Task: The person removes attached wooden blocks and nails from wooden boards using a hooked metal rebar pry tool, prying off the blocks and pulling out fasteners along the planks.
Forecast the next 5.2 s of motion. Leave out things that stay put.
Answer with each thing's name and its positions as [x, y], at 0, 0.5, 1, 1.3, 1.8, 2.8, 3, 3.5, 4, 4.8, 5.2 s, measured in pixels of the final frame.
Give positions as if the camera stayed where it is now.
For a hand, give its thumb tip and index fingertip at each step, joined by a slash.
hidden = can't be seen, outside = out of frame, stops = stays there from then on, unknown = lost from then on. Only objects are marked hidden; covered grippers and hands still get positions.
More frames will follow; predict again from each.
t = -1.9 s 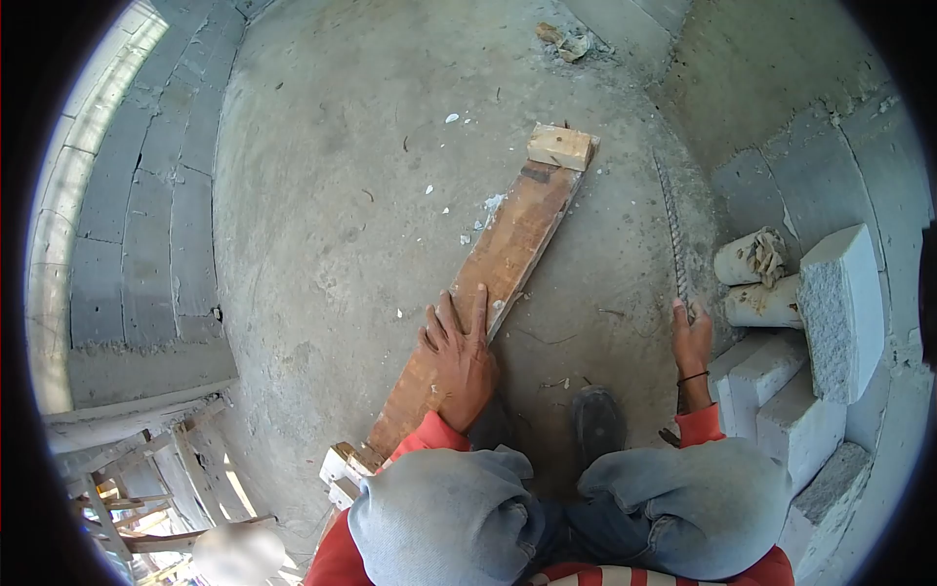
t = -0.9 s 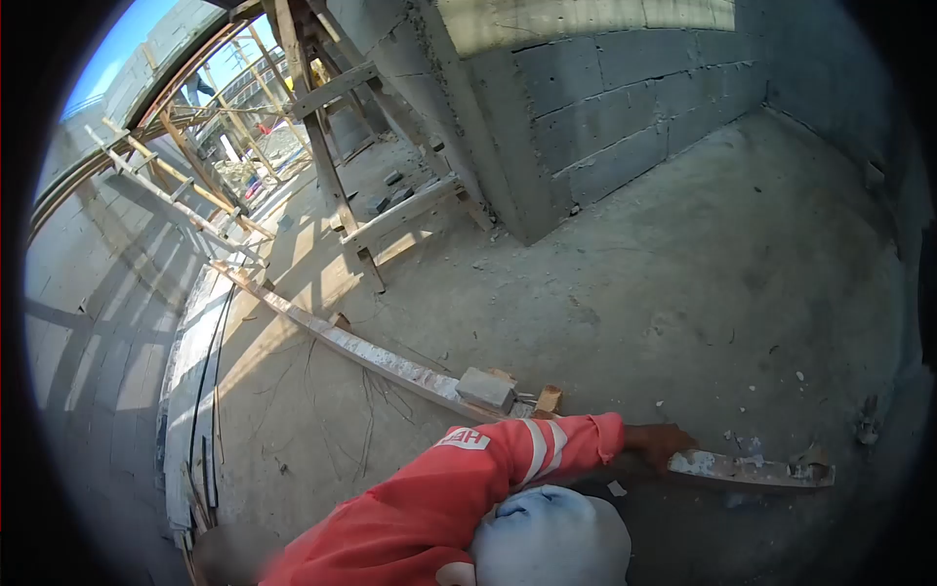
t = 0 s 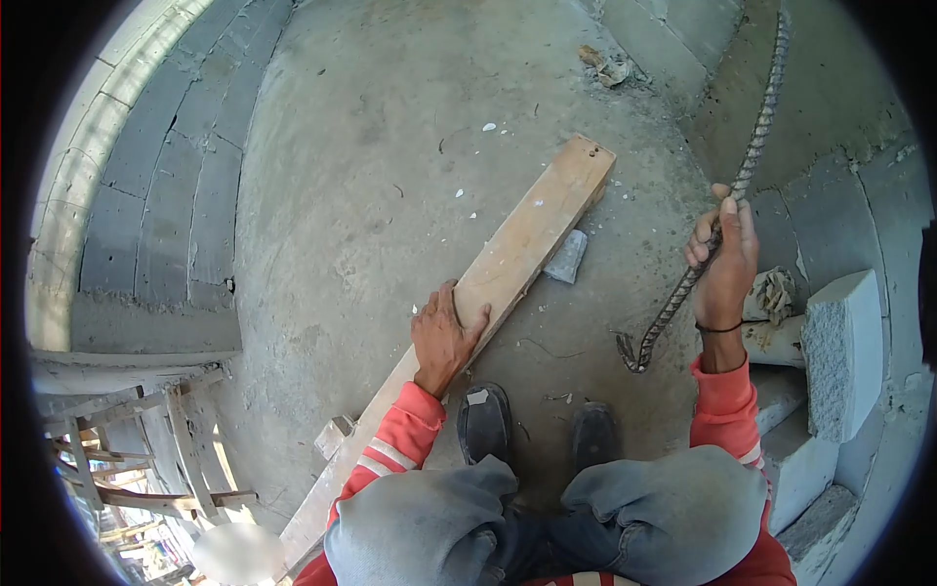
long wooden plank with attached blocks: [490, 286] [484, 277] [495, 261] [494, 261] [493, 260] [492, 255] [482, 257] [483, 256] [485, 255] [492, 269] [493, 260]
hooked rebar pry bar: [728, 212] [628, 127] [615, 88] [616, 92] [621, 90] [650, 63] [649, 68] [678, 84] [668, 77] [697, 103] [649, 66]
left hand: [484, 302]/[451, 284] [513, 298]/[472, 259] [511, 294]/[472, 256] [511, 297]/[470, 254] [512, 295]/[471, 254] [509, 296]/[468, 256] [507, 299]/[469, 260] stops
right hand: [732, 197]/[712, 195] [639, 64]/[631, 70] [612, 32]/[614, 40] [619, 23]/[623, 36] [619, 24]/[631, 33] outside outside outside unknown

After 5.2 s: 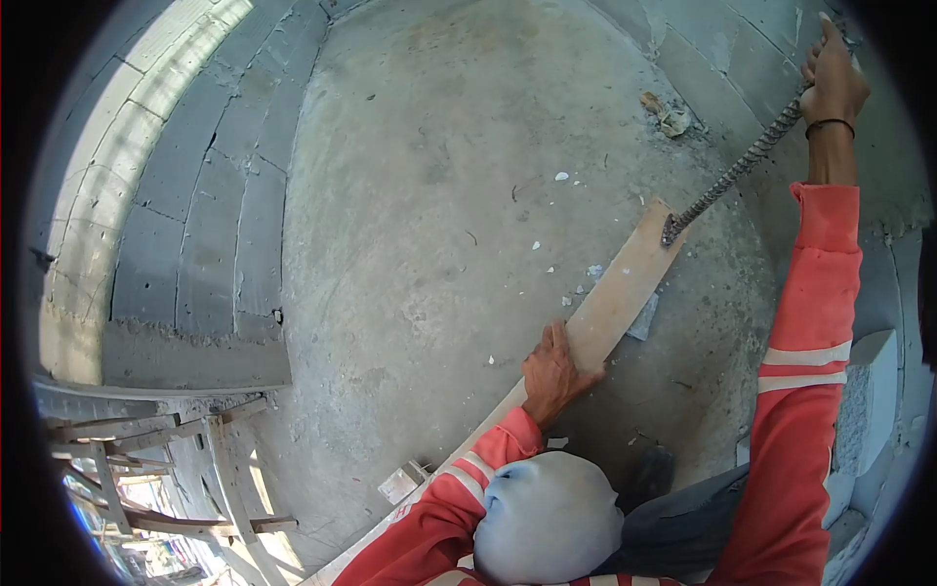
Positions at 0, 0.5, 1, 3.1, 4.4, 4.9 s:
long wooden plank with attached blocks: [591, 330] [596, 323] [632, 306] stops
hooked rebar pry bar: [747, 161] [761, 93] [803, 54] [752, 130] [757, 175] [730, 212]
left hand: [600, 364]/[565, 326] [604, 355]/[564, 313] [700, 190]/[677, 224] [781, 209]/[769, 216] [769, 230]/[769, 248] [738, 289]/[730, 292]
right hand: [824, 23]/[824, 34] [814, 22]/[818, 49] [795, 12]/[814, 57] [802, 63]/[811, 84] [825, 97]/[819, 130] [802, 136]/[800, 163]

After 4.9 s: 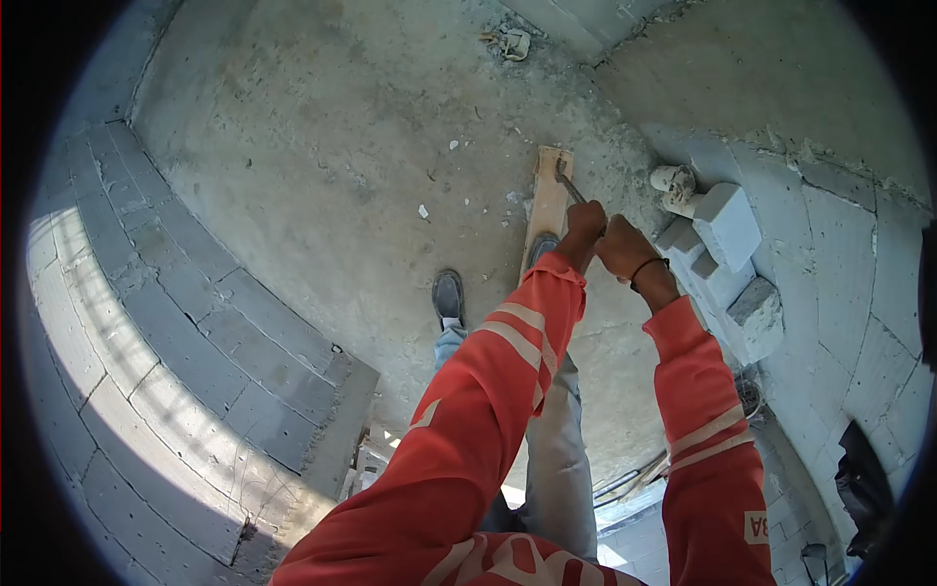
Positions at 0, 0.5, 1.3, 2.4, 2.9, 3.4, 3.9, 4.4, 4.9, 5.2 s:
hooked rebar pry bar: [583, 205] [585, 210] [579, 242] [584, 253] [573, 261] [567, 251] [566, 253] [569, 257] [570, 262] [579, 254]
left hand: [603, 209]/[599, 211] [602, 208]/[599, 213] [587, 244]/[587, 247] [594, 262]/[587, 265] [586, 276]/[574, 269] [576, 290]/[561, 280] [576, 298]/[561, 284] [483, 327]/[481, 321] [456, 344]/[456, 340] [459, 341]/[459, 337]
right hand: [607, 233]/[608, 232] [601, 241]/[603, 229] [588, 289]/[592, 274] [593, 326]/[597, 317] [575, 331]/[579, 325] [563, 339]/[569, 335] [563, 339]/[568, 336] [564, 333]/[568, 330] [569, 332]/[572, 328] [574, 325]/[577, 322]

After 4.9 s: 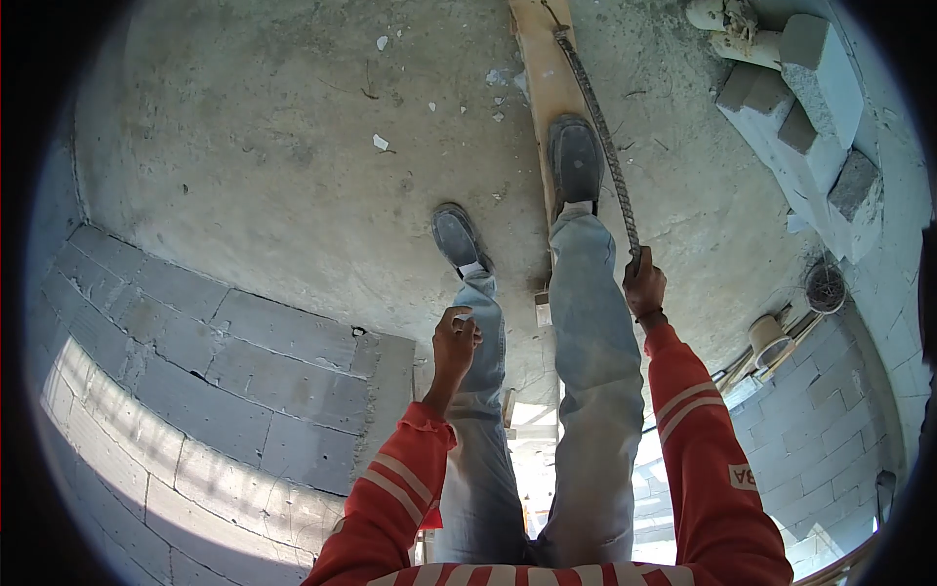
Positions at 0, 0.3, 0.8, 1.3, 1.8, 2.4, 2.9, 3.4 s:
hooked rebar pry bar: [611, 149] [619, 135] [670, 198] outside hidden outside [637, 57] [637, 101]
left hand: [473, 316]/[472, 309] [476, 311]/[475, 303] [656, 222]/[628, 206] outside outside outside [665, 45]/[663, 48] [672, 112]/[650, 122]
right hand: [633, 255]/[636, 249] [637, 240]/[641, 235] [705, 326]/[711, 314] unknown

